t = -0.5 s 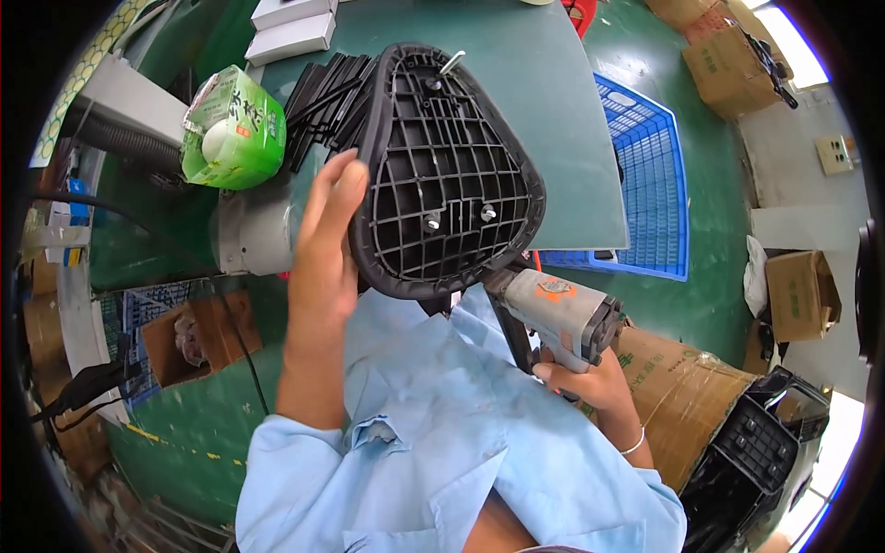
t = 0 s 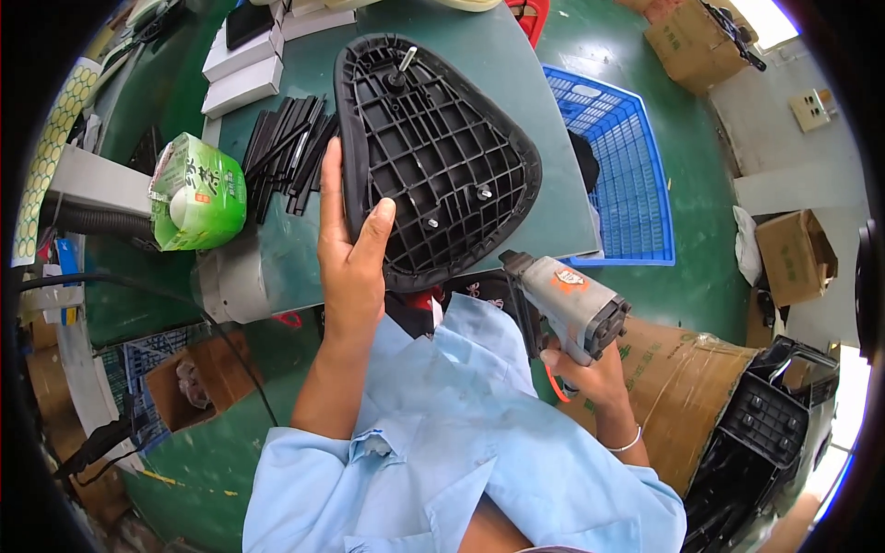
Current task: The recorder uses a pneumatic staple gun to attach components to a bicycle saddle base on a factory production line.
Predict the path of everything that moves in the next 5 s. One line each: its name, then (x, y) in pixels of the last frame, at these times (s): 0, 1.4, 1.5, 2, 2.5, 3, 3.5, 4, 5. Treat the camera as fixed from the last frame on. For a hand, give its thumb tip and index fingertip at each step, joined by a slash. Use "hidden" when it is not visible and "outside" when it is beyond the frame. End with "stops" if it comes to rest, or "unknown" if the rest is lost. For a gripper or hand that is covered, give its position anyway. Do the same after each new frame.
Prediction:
black bicycle saddle: (429, 163) (393, 186) (393, 187) (395, 187) (434, 156) (418, 166) (392, 195) (386, 201) (458, 181)
gray pneumatic staple gun: (567, 304) (511, 322) (515, 320) (523, 324) (571, 309) (535, 308) (554, 301) (546, 311) (584, 296)
left hand: (390, 202)/(340, 142) (373, 257)/(308, 218) (371, 259)/(309, 221) (360, 254)/(334, 210) (400, 190)/(378, 171) (395, 210)/(373, 191) (385, 265)/(407, 257) (346, 200)/(315, 151) (441, 198)/(411, 148)
right hand: (543, 358)/(553, 337) (502, 390)/(493, 355) (501, 391)/(491, 356) (510, 394)/(500, 361) (542, 362)/(542, 326) (515, 365)/(513, 336) (537, 359)/(537, 330) (535, 365)/(536, 330) (560, 347)/(567, 319)

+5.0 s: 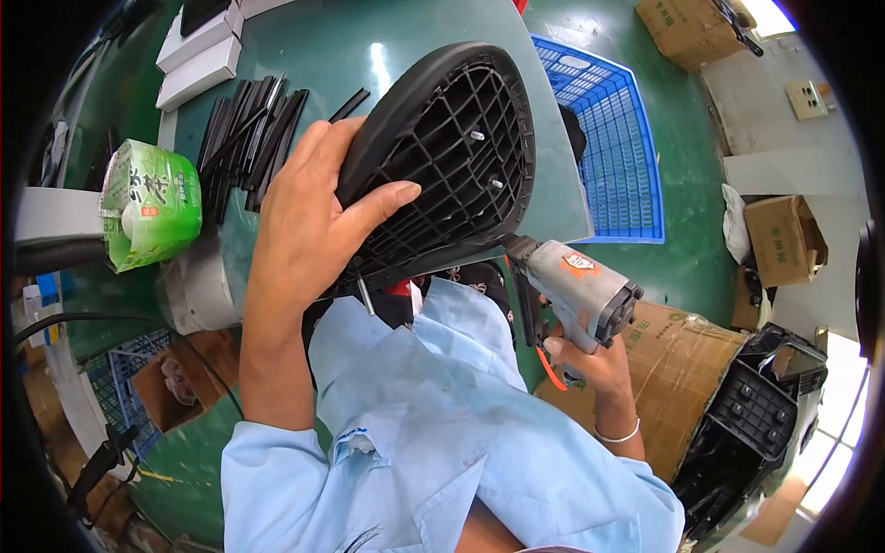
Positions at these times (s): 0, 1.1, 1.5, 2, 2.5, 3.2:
black bicycle saddle: (431, 169) (439, 179) (436, 190) (432, 188) (466, 148) (463, 149)
gray pneumatic staple gun: (575, 289) (558, 300) (535, 312) (507, 328) (550, 308) (523, 314)
left hand: (412, 191)/(375, 131) (413, 196)/(372, 143) (412, 206)/(368, 154) (414, 210)/(372, 152) (446, 171)/(408, 119) (445, 165)/(411, 116)
right hand: (549, 345)/(556, 313) (524, 358)/(533, 332) (509, 371)/(516, 346) (489, 385)/(494, 350) (519, 362)/(530, 333) (498, 365)/(507, 329)

